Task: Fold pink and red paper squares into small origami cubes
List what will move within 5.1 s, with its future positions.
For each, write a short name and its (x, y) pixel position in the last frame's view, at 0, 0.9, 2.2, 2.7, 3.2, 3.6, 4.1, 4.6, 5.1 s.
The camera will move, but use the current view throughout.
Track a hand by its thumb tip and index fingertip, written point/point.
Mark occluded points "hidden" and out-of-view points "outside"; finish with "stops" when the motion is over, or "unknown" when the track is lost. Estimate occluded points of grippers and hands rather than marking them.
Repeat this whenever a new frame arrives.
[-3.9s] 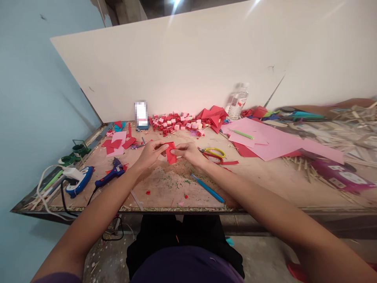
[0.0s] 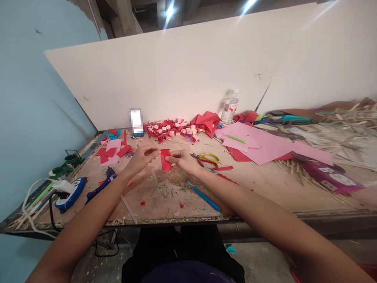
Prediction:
red paper square: (166, 160) (163, 163) (163, 162) (163, 163) (162, 162) (159, 160) (153, 151) (156, 157) (161, 166)
left hand: (160, 151)/(159, 155) (160, 155)/(159, 160) (162, 158)/(159, 164) (162, 157)/(158, 165) (160, 156)/(155, 165) (158, 152)/(152, 162) (148, 146)/(145, 154) (153, 151)/(147, 161) (160, 159)/(154, 168)
right hand: (162, 158)/(165, 162) (160, 162)/(162, 167) (161, 160)/(161, 162) (161, 160)/(161, 163) (160, 161)/(162, 164) (158, 163)/(161, 167) (159, 167)/(162, 171) (161, 160)/(164, 164) (161, 162)/(164, 168)

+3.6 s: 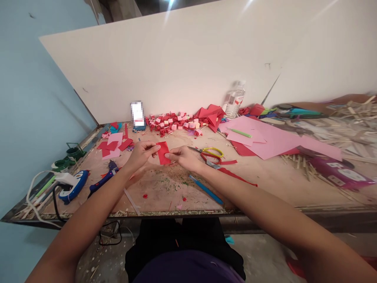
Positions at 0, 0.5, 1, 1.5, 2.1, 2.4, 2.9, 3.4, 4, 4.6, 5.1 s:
red paper square: (163, 153) (156, 145) (159, 150) (164, 160) (164, 163) (165, 162) (165, 175) (148, 145) (163, 161) (165, 152) (166, 152)
left hand: (161, 145)/(156, 155) (151, 139)/(149, 147) (156, 145)/(151, 154) (164, 153)/(157, 161) (164, 157)/(157, 164) (164, 156)/(159, 162) (168, 161)/(166, 166) (147, 135)/(146, 139) (164, 149)/(161, 153) (163, 151)/(159, 158) (165, 153)/(161, 160)
right hand: (162, 157)/(165, 161) (162, 160)/(165, 165) (165, 153)/(167, 158) (165, 156)/(168, 162) (165, 154)/(168, 160) (164, 154)/(167, 161) (164, 167)/(169, 172) (164, 163)/(166, 169) (163, 159)/(166, 164) (163, 154)/(168, 159) (167, 152)/(171, 148)

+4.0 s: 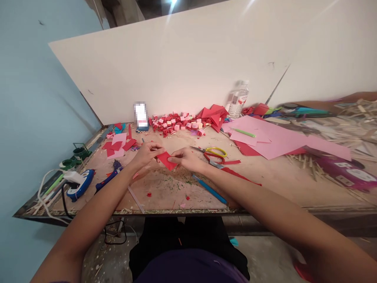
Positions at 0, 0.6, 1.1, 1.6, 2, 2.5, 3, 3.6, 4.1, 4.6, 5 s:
red paper square: (167, 160) (168, 152) (169, 152) (167, 151) (167, 152) (170, 153) (169, 152) (169, 158) (169, 153) (170, 156) (169, 157)
left hand: (167, 149)/(164, 153) (166, 151)/(162, 158) (168, 153)/(165, 160) (169, 153)/(166, 159) (160, 153)/(157, 158) (166, 151)/(165, 154) (164, 149)/(164, 148) (161, 148)/(166, 145) (168, 147)/(162, 157) (169, 151)/(164, 158) (168, 150)/(165, 157)
right hand: (167, 159)/(169, 164) (167, 154)/(171, 159) (170, 152)/(174, 148) (167, 160)/(165, 149) (175, 158)/(168, 149) (172, 155)/(169, 151) (175, 154)/(169, 150) (169, 156)/(168, 158) (168, 154)/(170, 155) (168, 155)/(169, 158) (168, 156)/(169, 158)

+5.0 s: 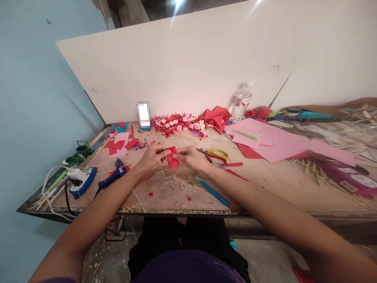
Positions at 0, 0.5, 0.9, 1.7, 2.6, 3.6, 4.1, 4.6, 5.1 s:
red paper square: (172, 157) (172, 158) (172, 160) (172, 158) (171, 158) (175, 150) (173, 153) stops
left hand: (171, 151)/(167, 157) (172, 151)/(167, 158) (172, 151)/(168, 160) (170, 149)/(167, 158) (170, 149)/(167, 153) (173, 150)/(171, 151) (175, 153)/(174, 158) (176, 157)/(173, 157) (176, 159)/(168, 159)
right hand: (171, 156)/(171, 158) (172, 155)/(173, 159) (172, 153)/(173, 158) (171, 155)/(172, 159) (171, 156)/(179, 165) (176, 148)/(180, 155) (174, 150)/(176, 156) (172, 152)/(173, 152) (171, 154)/(169, 149)

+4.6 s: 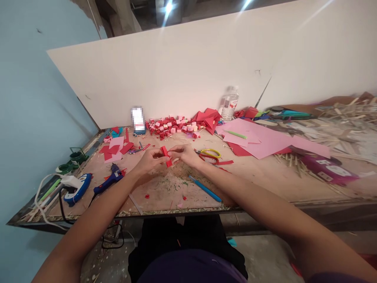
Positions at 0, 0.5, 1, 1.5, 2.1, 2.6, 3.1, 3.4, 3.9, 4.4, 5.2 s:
red paper square: (167, 156) (167, 157) (161, 153) (163, 156) (169, 154) (167, 153) (160, 150) (157, 146) (160, 149) (166, 152) (164, 153)
left hand: (170, 158)/(167, 158) (170, 160)/(163, 160) (163, 153)/(165, 149) (168, 155)/(167, 151) (168, 153)/(166, 153) (166, 151)/(165, 150) (162, 148)/(161, 148) (158, 144)/(158, 145) (161, 146)/(161, 146) (166, 154)/(166, 150) (168, 155)/(168, 154)

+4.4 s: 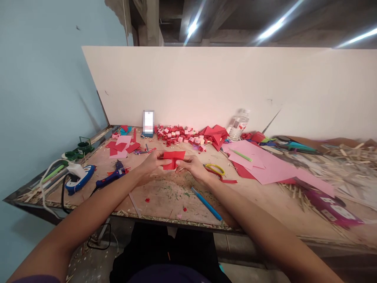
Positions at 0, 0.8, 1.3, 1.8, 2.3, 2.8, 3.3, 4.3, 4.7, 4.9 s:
left hand: (174, 161)/(173, 157) (176, 162)/(174, 162) (173, 159)/(172, 161) (174, 160)/(173, 161) (173, 161)/(170, 165) (172, 161)/(167, 164) (173, 160)/(173, 162) (172, 158)/(169, 160) stops
right hand: (176, 161)/(171, 161) (173, 164)/(171, 162) (174, 162)/(171, 163) (173, 163)/(171, 164) (175, 161)/(172, 165) (177, 158)/(173, 167) (174, 162)/(171, 168) (169, 166)/(169, 171) stops

